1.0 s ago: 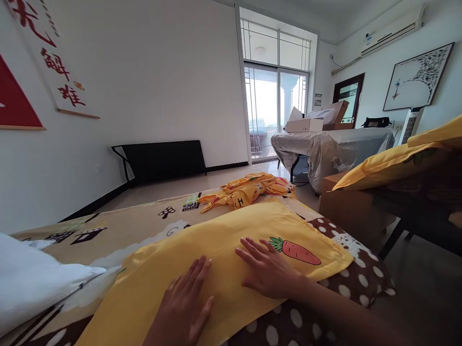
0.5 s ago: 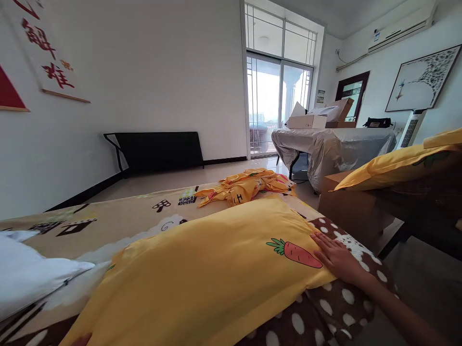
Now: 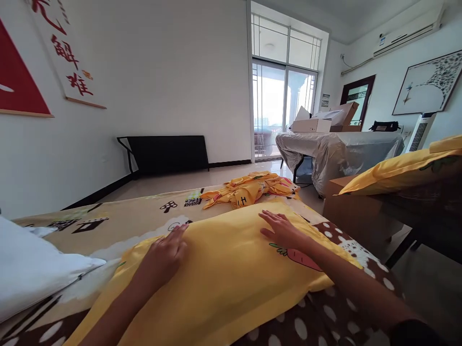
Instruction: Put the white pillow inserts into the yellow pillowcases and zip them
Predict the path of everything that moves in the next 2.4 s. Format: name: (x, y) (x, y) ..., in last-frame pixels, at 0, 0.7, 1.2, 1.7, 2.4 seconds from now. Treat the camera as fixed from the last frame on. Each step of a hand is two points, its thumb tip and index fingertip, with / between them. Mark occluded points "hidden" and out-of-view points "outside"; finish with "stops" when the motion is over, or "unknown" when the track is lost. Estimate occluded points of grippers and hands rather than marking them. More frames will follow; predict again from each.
yellow pillow with carrot print: (213, 269) (225, 256) (221, 267) (217, 245) (218, 260)
left hand: (180, 242)/(185, 229) (217, 219)/(217, 224) (152, 254)/(156, 250) (185, 231)/(189, 220) unknown
right hand: (261, 231)/(259, 215) (237, 214)/(238, 219) (273, 204)/(273, 204) (247, 203)/(244, 194) (250, 212)/(248, 209)

